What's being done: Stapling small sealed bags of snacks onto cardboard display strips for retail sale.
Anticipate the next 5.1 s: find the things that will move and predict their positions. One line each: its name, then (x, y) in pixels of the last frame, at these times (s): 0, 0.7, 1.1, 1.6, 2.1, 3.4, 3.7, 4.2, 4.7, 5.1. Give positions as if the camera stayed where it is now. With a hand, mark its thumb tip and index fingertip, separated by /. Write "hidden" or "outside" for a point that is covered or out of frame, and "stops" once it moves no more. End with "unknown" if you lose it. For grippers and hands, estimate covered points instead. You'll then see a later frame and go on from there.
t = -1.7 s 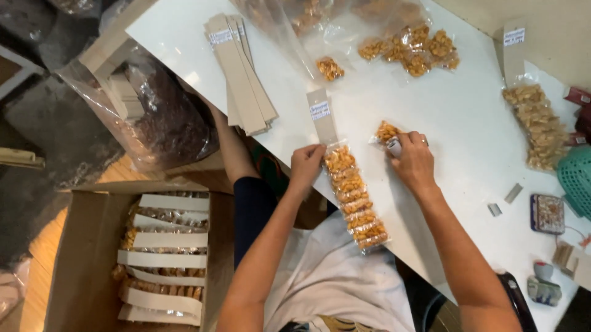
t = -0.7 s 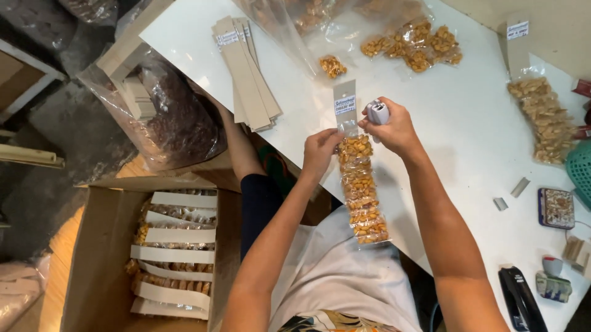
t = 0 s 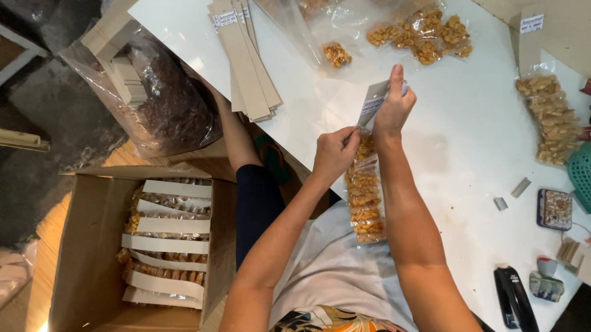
small white stapler: (388, 96) (365, 55) (371, 100) (394, 92) (381, 104) hidden hidden (407, 58) (458, 129) (406, 127)
labeled cardboard strip filled with snack bags: (364, 168) (352, 167) (354, 165) (358, 168) (357, 186) hidden hidden hidden hidden hidden
labeled cardboard display strip: (243, 58) (243, 58) (243, 58) (243, 58) (243, 58) (234, 39) (244, 46) (245, 56) (268, 87) (301, 79)
small sealed snack bag: (364, 146) (344, 143) hidden hidden hidden hidden hidden hidden hidden hidden
small sealed snack bag: (337, 54) (345, 58) (347, 131) (354, 136) (358, 151) hidden hidden hidden hidden hidden
large clear plastic bag of snack packets: (328, 14) (328, 14) (328, 14) (328, 14) (328, 14) outside (336, 5) (325, 25) stops
left hand: (358, 134)/(363, 136) (330, 125)/(332, 124) (332, 123)/(340, 113) (344, 120)/(348, 119) (354, 138)/(357, 137) (256, 72)/(230, 74) (256, 79)/(241, 81) (243, 97)/(241, 91) (299, 138)/(290, 130) (324, 148)/(323, 142)
right hand: (399, 69)/(383, 88) (349, 62)/(367, 51) (351, 114)/(356, 92) (397, 61)/(387, 75) (399, 64)/(399, 84) (360, 20)/(363, 18) outside (401, 74)/(398, 43) (438, 133)/(449, 128) (392, 127)/(405, 131)

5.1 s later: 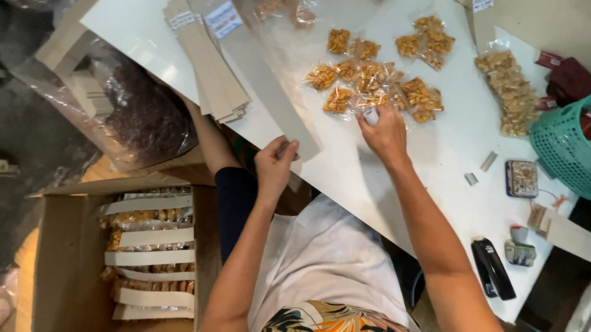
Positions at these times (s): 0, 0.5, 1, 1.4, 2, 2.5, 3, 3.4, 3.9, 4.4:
small white stapler: (371, 116) (360, 114) (360, 130) (358, 128) (380, 122) (365, 121) (426, 86) (430, 141) (400, 148) (380, 134)
labeled cardboard display strip: (263, 78) (273, 63) (264, 67) (315, 62) (325, 67) (357, 64) (312, 79) (315, 91) (328, 75) (335, 80)
small sealed snack bag: hidden hidden (334, 148) (332, 161) (336, 161) (350, 156) (329, 165) (332, 166) (346, 163) (346, 169)
small sealed snack bag: hidden hidden hidden hidden hidden hidden hidden (406, 136) (379, 148) (350, 161)
left hand: (293, 144)/(292, 139) (289, 127)/(286, 122) (285, 125)/(283, 120) (317, 127)/(319, 119) (330, 148)/(331, 147) (341, 145)/(339, 159) (319, 145)/(317, 138) (323, 148)/(324, 144) (337, 146)/(337, 138) (337, 150)/(338, 143)
right hand: (358, 118)/(371, 119) (357, 124)/(360, 105) (342, 140)/(344, 131) (335, 140)/(342, 131) (377, 98)/(374, 107) (374, 79)/(360, 81) (411, 85)/(428, 81) (417, 144)/(425, 138) (392, 157)/(405, 148) (359, 146)/(363, 130)

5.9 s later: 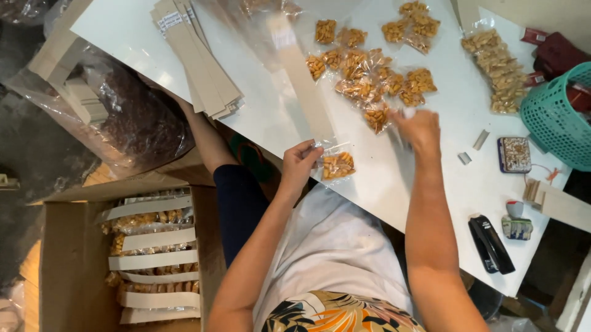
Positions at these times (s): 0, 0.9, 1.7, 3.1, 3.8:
small white stapler: (406, 118) (418, 141) (366, 126) (350, 103) (371, 115)
labeled cardboard display strip: (303, 85) (289, 80) (320, 74) (340, 67) (323, 85)
small sealed snack bag: (337, 163) (325, 158) hidden hidden hidden
small sealed snack bag: (376, 117) (409, 157) (338, 153) (340, 151) hidden
small sealed snack bag: hidden (410, 99) (410, 99) (410, 99) (344, 150)
left hand: (320, 148)/(318, 141) (308, 142)/(307, 137) (324, 135)/(328, 138) (327, 141)/(333, 141) (324, 133)/(328, 126)
right hand: (386, 117)/(404, 127) (410, 147)/(413, 138) (345, 137)/(348, 130) (346, 75)/(342, 93) (352, 129)/(357, 119)

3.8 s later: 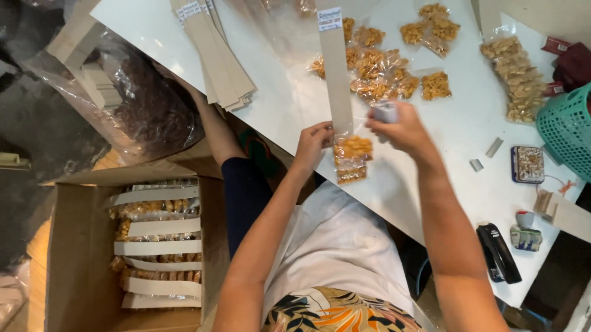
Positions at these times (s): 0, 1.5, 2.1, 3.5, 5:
small white stapler: (384, 113) (444, 94) (370, 121) (388, 113) (390, 121)
labeled cardboard display strip: (337, 81) (326, 89) (340, 92) (328, 108) (340, 110)
small sealed snack bag: (351, 175) (354, 181) (355, 185) (359, 193) (361, 196)
small sealed snack bag: (435, 85) (422, 109) (347, 136) (341, 143) hidden
small sealed snack bag: hidden hidden hidden (377, 98) (355, 153)
left hand: (335, 129)/(339, 123) (332, 126)/(330, 126) (338, 124)/(342, 123) (326, 126)/(327, 125) (333, 125)/(335, 120)
right hand: (364, 126)/(370, 117) (426, 109)/(443, 94) (350, 140)/(358, 119) (380, 125)/(391, 108) (366, 139)/(373, 124)

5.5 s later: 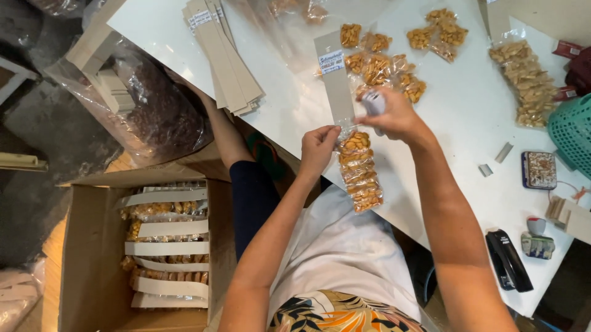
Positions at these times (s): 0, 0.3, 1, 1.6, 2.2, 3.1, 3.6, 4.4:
small white stapler: (373, 105) (373, 103) (422, 81) (443, 113) (369, 161) (377, 98) (403, 127) (437, 144)
labeled cardboard display strip: (344, 118) (358, 118) (339, 133) (342, 130) (342, 129) (361, 134) (346, 139) (350, 143)
small sealed snack bag: (368, 201) (367, 201) (372, 208) (373, 206) (373, 208) (374, 209) (378, 217) (380, 220)
small sealed snack bag: hidden hidden (406, 86) (408, 117) (343, 140) (360, 144) (348, 145) (351, 145)
small sealed snack bag: (413, 89) (413, 89) (406, 97) (407, 142) (408, 138) (408, 138) (400, 144) (408, 141)
left hand: (343, 128)/(347, 129) (346, 132)/(346, 148) (331, 133)/(334, 134) (334, 126)/(334, 125) (337, 122)/(340, 127) (353, 130)/(360, 136) (339, 131)/(341, 134) (338, 130)/(338, 127)
right hand: (355, 127)/(362, 104) (383, 65)/(368, 84) (411, 93)/(424, 76) (416, 123)/(423, 115) (355, 152)/(358, 154) (383, 65)/(368, 78) (407, 142)/(396, 125) (415, 147)/(423, 141)

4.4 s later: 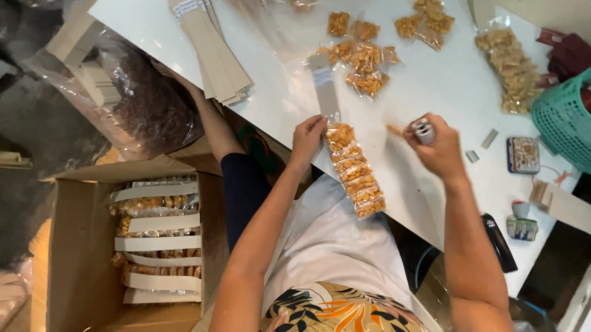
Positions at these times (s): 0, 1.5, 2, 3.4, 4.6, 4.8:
small white stapler: (423, 131) (375, 76) (388, 119) (369, 107) (380, 90) (383, 91)
labeled cardboard display strip: (339, 134) (343, 147) (344, 146) (349, 146) (345, 153) (347, 153)
small sealed snack bag: (370, 208) (375, 220) (378, 218) (372, 219) stops
small sealed snack bag: (395, 130) (343, 139) (342, 138) hidden hidden hidden
small sealed snack bag: hidden hidden (381, 100) (344, 131) (340, 134) hidden
small sealed snack bag: hidden hidden (361, 83) (361, 83) (363, 97) (349, 116)
left hand: (327, 120)/(327, 118) (327, 126)/(331, 127) (329, 123)/(331, 124) (335, 110)/(337, 114) (328, 112)/(328, 113) (327, 113)/(329, 110)
right hand: (402, 135)/(410, 128) (349, 75)/(362, 79) (390, 128)/(394, 114) (350, 111)/(359, 109) (364, 98)/(373, 93) (365, 108)/(368, 101)

